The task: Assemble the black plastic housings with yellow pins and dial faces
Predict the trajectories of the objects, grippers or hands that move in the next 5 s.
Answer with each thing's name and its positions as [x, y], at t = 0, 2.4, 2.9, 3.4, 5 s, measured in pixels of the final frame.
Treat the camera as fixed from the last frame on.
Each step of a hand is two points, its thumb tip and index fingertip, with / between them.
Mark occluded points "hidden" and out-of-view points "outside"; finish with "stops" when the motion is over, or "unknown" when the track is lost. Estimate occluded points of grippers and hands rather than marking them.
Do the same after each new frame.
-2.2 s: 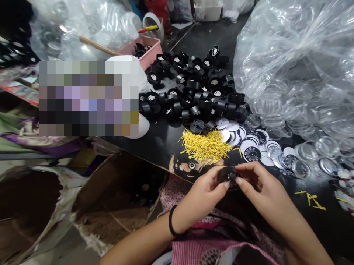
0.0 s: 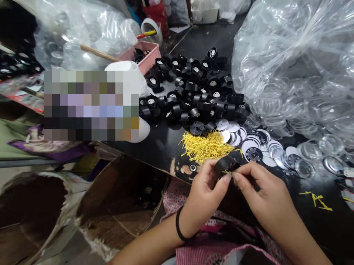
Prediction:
black plastic housing: [226, 168] [211, 187] hidden hidden hidden
left hand: [229, 174]/[228, 166] [226, 195]/[225, 169] [126, 146]/[120, 127] [178, 149]/[165, 127] [210, 146]/[218, 149]

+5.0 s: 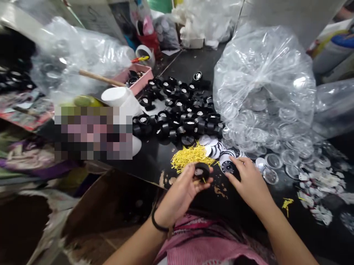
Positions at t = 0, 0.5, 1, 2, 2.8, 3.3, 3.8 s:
black plastic housing: [201, 172] [199, 159] [186, 153] [176, 155] [208, 172] [210, 175] [213, 180]
black printed dial face: [228, 167] [227, 167] [227, 168] [212, 173] [213, 174] [213, 177] [214, 181]
left hand: [190, 161]/[198, 163] [205, 164]/[206, 150] [177, 151]/[191, 149] [181, 163]/[179, 147] [209, 175]/[213, 164] [211, 179]/[215, 167] [213, 177]/[216, 172]

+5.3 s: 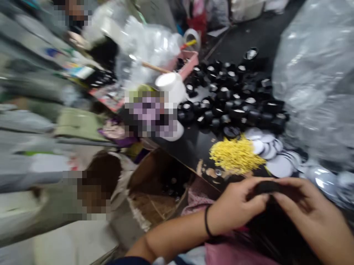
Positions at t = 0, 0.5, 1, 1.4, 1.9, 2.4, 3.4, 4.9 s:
black plastic housing: [268, 189] [251, 173] [248, 165] [255, 167] [263, 174] [262, 173] [274, 175] hidden
black printed dial face: hidden [252, 174] [248, 165] [256, 166] [264, 177] [263, 174] [276, 176] hidden
small yellow pin: hidden hidden [265, 174] [263, 177] [266, 180] [264, 176] [276, 176] hidden
left hand: [269, 201]/[277, 181] [249, 171]/[252, 165] [248, 165]/[256, 164] [254, 168]/[252, 155] [268, 182]/[266, 175] [267, 181]/[267, 167] [267, 172]/[271, 162] [246, 79]/[256, 73]
right hand: [275, 193]/[275, 186] [274, 171]/[274, 173] [272, 178]/[273, 179] [273, 182]/[273, 186] [278, 184]/[274, 190] [275, 185]/[275, 187] outside unknown

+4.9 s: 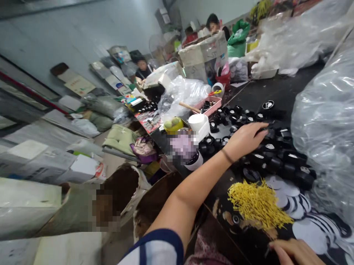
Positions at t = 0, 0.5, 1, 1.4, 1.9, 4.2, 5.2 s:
black plastic housing: [268, 106] [269, 112] [270, 124] hidden hidden hidden hidden
black plastic housing: hidden hidden hidden hidden hidden [270, 237] [261, 243]
left hand: [262, 132]/[270, 127] [276, 105]/[273, 101] [273, 127]/[271, 124] [264, 133]/[263, 127] [261, 174]/[253, 157] [260, 229]/[271, 227] [266, 249]/[267, 232]

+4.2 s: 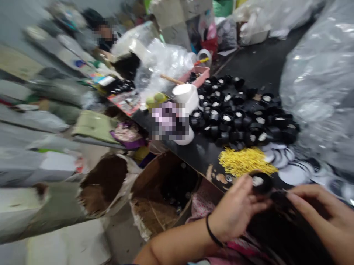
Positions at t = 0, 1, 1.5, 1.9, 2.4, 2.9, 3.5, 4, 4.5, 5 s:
black plastic housing: [260, 183] [252, 189] [261, 180] [267, 180] [269, 187] [272, 187] [283, 195] [284, 196] [267, 203] hidden
black printed dial face: hidden [253, 190] [262, 180] [268, 181] [271, 191] [273, 189] [284, 195] [284, 196] hidden hidden
small yellow pin: hidden hidden hidden [268, 186] [273, 194] [274, 191] [284, 196] hidden hidden hidden
clear plastic cover: hidden hidden hidden hidden hidden hidden [344, 187] [285, 196] [267, 203] hidden
left hand: [252, 178]/[261, 176] [256, 192]/[257, 181] [259, 181]/[260, 171] [266, 183]/[264, 169] [274, 196]/[272, 186] [276, 197]/[275, 182] [272, 192]/[276, 180] [287, 196]/[293, 185] [269, 212]/[270, 196] [230, 179]/[225, 151]

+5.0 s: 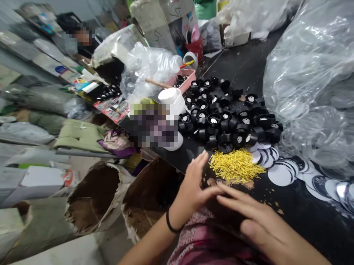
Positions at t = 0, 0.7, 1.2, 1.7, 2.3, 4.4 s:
black plastic housing: hidden [208, 143] [251, 183] [245, 180] [260, 186] [249, 180]
black printed dial face: hidden hidden hidden hidden [268, 190] [250, 181]
left hand: [219, 183]/[212, 155] [214, 148]/[208, 135] [241, 180]/[250, 171] [242, 181]/[249, 172] [260, 193]/[262, 176] [251, 184]/[251, 174]
right hand: [229, 220]/[212, 194] [279, 176]/[283, 163] unknown

